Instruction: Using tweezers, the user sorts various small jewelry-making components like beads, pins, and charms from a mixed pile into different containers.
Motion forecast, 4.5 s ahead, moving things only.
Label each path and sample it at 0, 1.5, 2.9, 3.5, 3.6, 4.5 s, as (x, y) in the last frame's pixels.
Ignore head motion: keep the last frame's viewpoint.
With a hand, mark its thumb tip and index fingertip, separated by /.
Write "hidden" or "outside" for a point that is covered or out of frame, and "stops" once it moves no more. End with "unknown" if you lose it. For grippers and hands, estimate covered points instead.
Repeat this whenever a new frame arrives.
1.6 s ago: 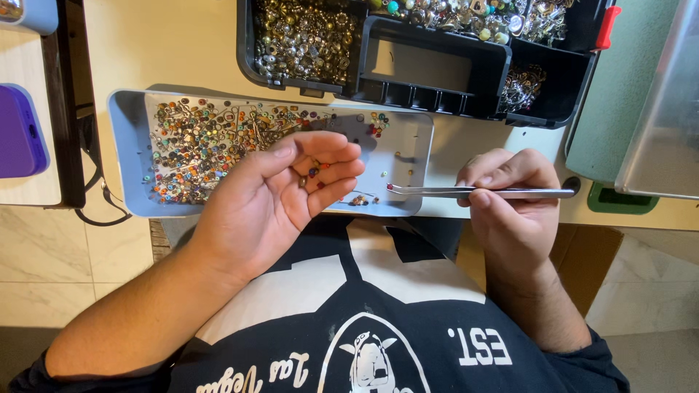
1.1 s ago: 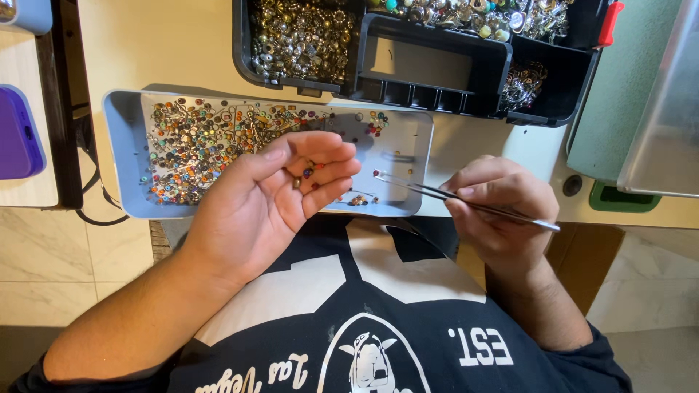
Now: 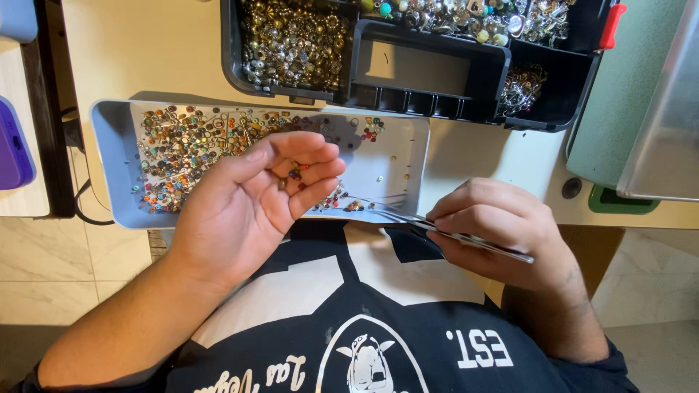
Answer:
metal tweezers: (450, 233) (461, 185) (425, 202) (437, 191) (445, 191) (460, 193)
handful of small colored beads: (293, 177) (301, 167) (309, 167) stops
left hand: (267, 152)/(318, 141) (281, 142)/(331, 134) (290, 141)/(334, 134) stops
right hand: (427, 234)/(444, 231) (430, 181)/(441, 174) (406, 204)/(422, 193) (418, 195)/(429, 184) (422, 192)/(430, 184) (432, 192)/(442, 186)

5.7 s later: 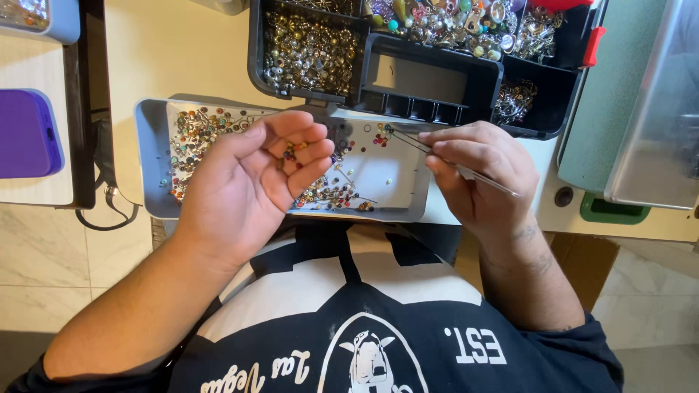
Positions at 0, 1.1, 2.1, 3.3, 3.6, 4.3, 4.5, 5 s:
metal tweezers: (454, 164) (450, 155) (471, 168) (433, 227) (486, 174) (461, 162) (462, 161) (459, 220)
handful of small colored beads: (293, 153) (295, 160) (306, 164) (324, 177) (311, 170) (305, 169) (306, 169) (328, 179)
small teal bead: (388, 129) (383, 128) hidden (324, 167) (305, 161) (300, 159) (300, 160) (325, 169)
small brown bead: hidden hidden hidden hidden (395, 142) (396, 141) (397, 142) (355, 172)
left hand: (262, 133)/(306, 119) (272, 134)/(319, 129) (287, 140)/(325, 134) (313, 153)/(359, 146) (294, 145)/(341, 135) (286, 146)/(332, 136) (288, 145)/(334, 137) (318, 156)/(364, 151)
right hand: (429, 161)/(438, 150) (422, 148)/(427, 143) (448, 157)/(457, 154) (407, 222)/(414, 204) (464, 165)/(470, 160) (442, 155)/(444, 150) (445, 155)/(446, 151) (433, 216)/(438, 200)

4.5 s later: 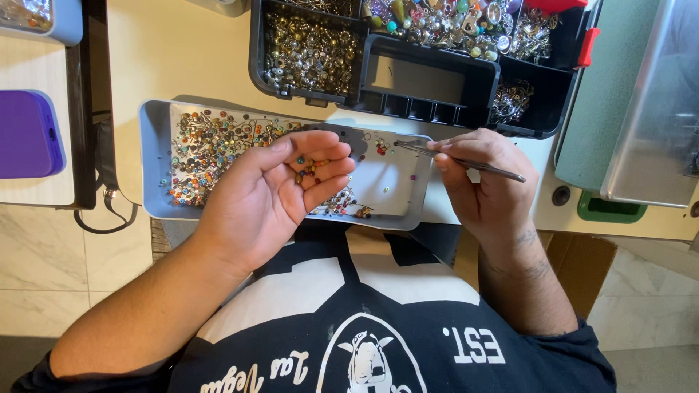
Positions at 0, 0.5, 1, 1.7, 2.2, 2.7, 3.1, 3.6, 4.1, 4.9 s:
metal tweezers: (460, 162) (458, 219) (466, 184) (444, 180) (480, 203) (469, 180) (439, 169) (469, 201) (479, 185) (462, 174)
handful of small colored beads: (306, 170) (328, 180) (308, 171) (300, 167) (312, 170) (304, 165) (300, 166) (317, 174) (309, 166) (298, 172)
small teal bead: (300, 160) (325, 170) (301, 160) (292, 158) (306, 160) (299, 156) (293, 157) (297, 158) (301, 159) (295, 158)
small brown bead: (395, 143) (355, 173) hidden hidden hidden hidden hidden hidden hidden hidden
small red bead: hidden hidden (383, 151) (381, 152) (374, 168) hidden hidden hidden hidden hidden
small red bead: hidden hidden hidden hidden hidden (384, 148) (381, 146) (358, 172) hidden hidden
left hand: (288, 146)/(333, 138) (318, 157)/(363, 152) (289, 146)/(332, 138) (279, 143)/(323, 135) (297, 147)/(341, 139) (286, 144)/(330, 131) (281, 145)/(324, 133) (304, 151)/(349, 139) (290, 148)/(330, 139) (287, 148)/(322, 140)
right hand: (444, 155)/(444, 151) (432, 215)/(437, 200) (443, 178)/(450, 173) (423, 178)/(428, 170) (456, 197)/(456, 184) (436, 172)/(449, 165) (416, 163)/(422, 157) (443, 200)/(444, 185) (447, 180)/(455, 168) (435, 170)/(439, 164)

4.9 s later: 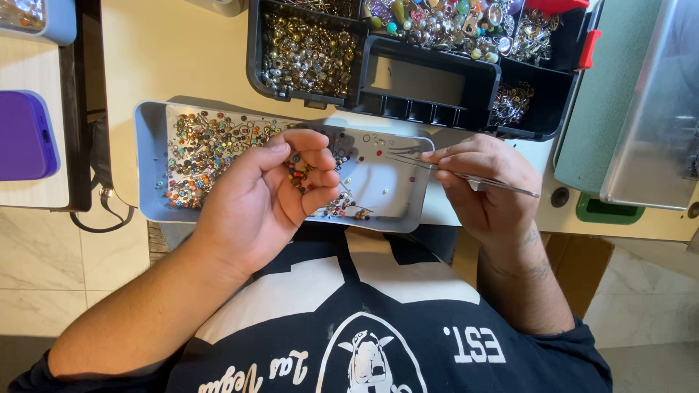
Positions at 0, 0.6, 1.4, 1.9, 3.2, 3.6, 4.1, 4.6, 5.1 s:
metal tweezers: (463, 176) (460, 175) (509, 140) (452, 199) (422, 181) (488, 149) (484, 177) (424, 182) (412, 173)
handful of small colored beads: (298, 174) (298, 174) (319, 182) (304, 178) (288, 167) (285, 168) (263, 166) (271, 167) (275, 167)
thin metal pin: hidden hidden hidden hidden (355, 167) (362, 106) hidden hidden hidden
left hand: (286, 149)/(322, 141) (285, 151)/(320, 143) (310, 159)/(354, 153) (294, 149)/(338, 144) (273, 142)/(317, 132) (270, 142)/(314, 135) (244, 144)/(287, 133) (253, 147)/(295, 135) (255, 145)/(296, 136)
right hand: (437, 172)/(440, 166) (433, 171)/(442, 162) (533, 122)/(512, 131) (432, 194)/(434, 187) (403, 180)/(406, 172) (468, 148)/(460, 123) (458, 171)/(457, 160) (400, 181)/(406, 170) (389, 170)/(391, 163)

